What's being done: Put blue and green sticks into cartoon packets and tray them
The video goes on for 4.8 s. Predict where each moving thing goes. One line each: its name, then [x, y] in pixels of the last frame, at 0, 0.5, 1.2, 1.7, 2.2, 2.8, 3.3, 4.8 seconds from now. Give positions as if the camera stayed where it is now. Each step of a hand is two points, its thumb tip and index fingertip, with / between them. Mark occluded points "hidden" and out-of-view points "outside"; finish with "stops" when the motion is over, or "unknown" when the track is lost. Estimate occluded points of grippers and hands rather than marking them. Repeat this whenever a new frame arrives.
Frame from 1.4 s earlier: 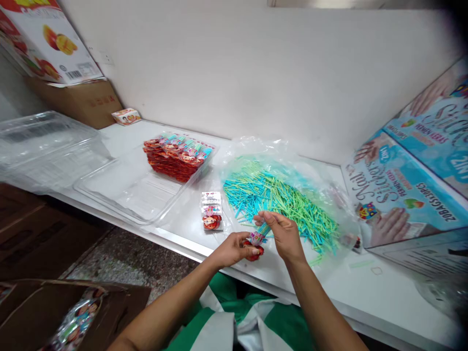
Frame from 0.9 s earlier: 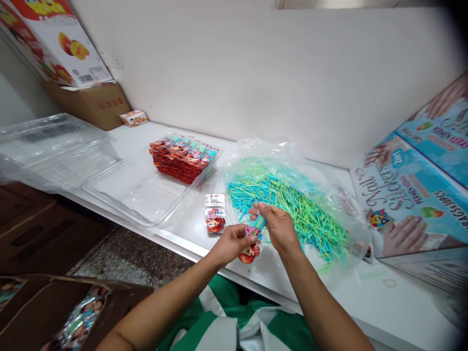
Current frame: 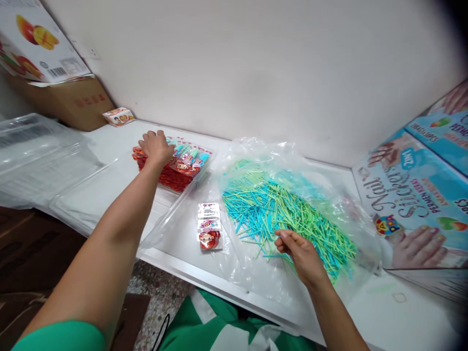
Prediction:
stack of empty cartoon packets: [209, 226] [209, 226] [208, 226] [206, 226] [233, 264] [290, 300] [293, 309] [295, 338]
left hand: [175, 144]/[163, 133] [212, 226]/[198, 214] [206, 224]/[194, 214] [203, 226]/[193, 216] [228, 253]/[234, 255] [300, 295]/[296, 288] [304, 304]/[299, 296] [302, 340]/[300, 336]
right hand: [283, 233]/[276, 233] [250, 253]/[244, 255] [214, 227]/[218, 231] [208, 227]/[214, 231] [242, 267]/[243, 264] [367, 302]/[353, 298] [400, 292]/[399, 290] outside

